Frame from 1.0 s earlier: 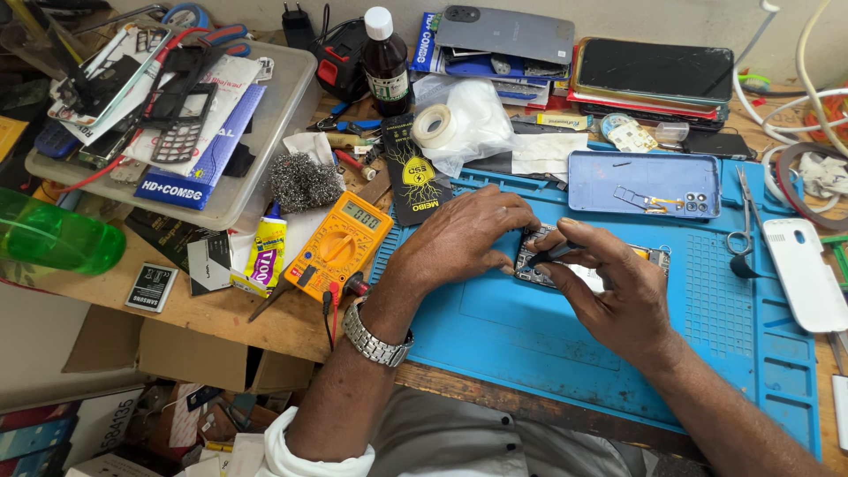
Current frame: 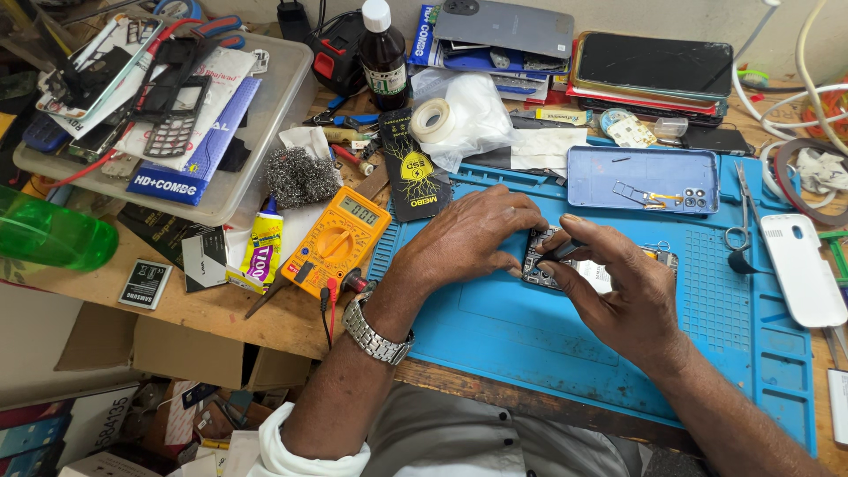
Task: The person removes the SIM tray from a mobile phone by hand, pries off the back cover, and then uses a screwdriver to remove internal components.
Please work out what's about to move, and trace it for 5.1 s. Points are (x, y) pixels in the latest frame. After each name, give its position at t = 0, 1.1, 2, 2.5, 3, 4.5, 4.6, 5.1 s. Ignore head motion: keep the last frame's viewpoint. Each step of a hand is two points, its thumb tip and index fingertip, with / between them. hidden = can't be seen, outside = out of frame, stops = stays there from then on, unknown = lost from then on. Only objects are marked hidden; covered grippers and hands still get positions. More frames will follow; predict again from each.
black tweezers: (562, 249) (554, 249) (557, 245) (565, 248) (566, 246) (582, 213) stops
left hand: (515, 279)/(543, 226) (527, 264)/(561, 227) (547, 280)/(577, 199) (540, 273)/(578, 201) (544, 276)/(581, 200) (520, 293)/(535, 222) stops
right hand: (550, 271)/(565, 218) (557, 255)/(546, 213) (556, 259)/(554, 221) (562, 261)/(560, 230) (550, 272)/(552, 223) (567, 230)/(589, 165) (569, 229)/(588, 165) (566, 222)/(587, 165)

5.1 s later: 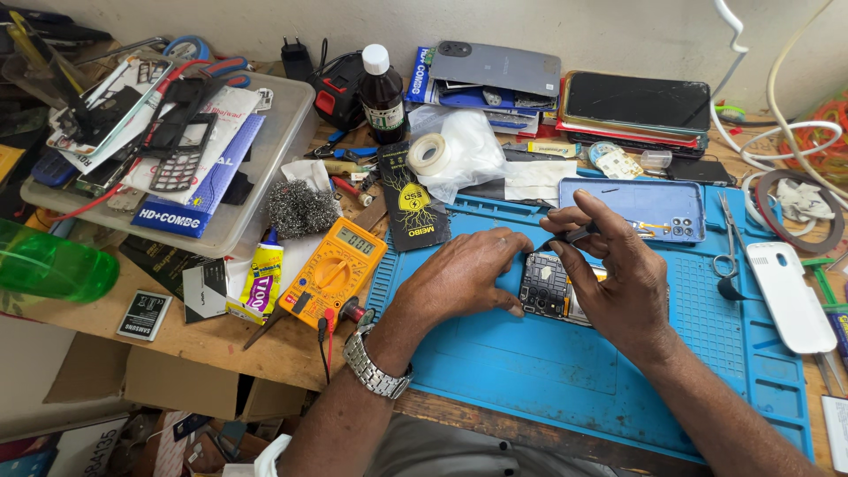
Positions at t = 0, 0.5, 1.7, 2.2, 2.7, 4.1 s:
left hand: (518, 319)/(528, 250) (516, 316)/(521, 257) (508, 292)/(508, 243) (487, 283)/(480, 231) (503, 263)/(511, 218) (525, 322)/(552, 221)
right hand: (558, 251)/(576, 197) (532, 248)/(546, 199) (551, 244)/(558, 184) (552, 243)/(560, 181) (556, 247)/(564, 179) (549, 245)/(565, 175)

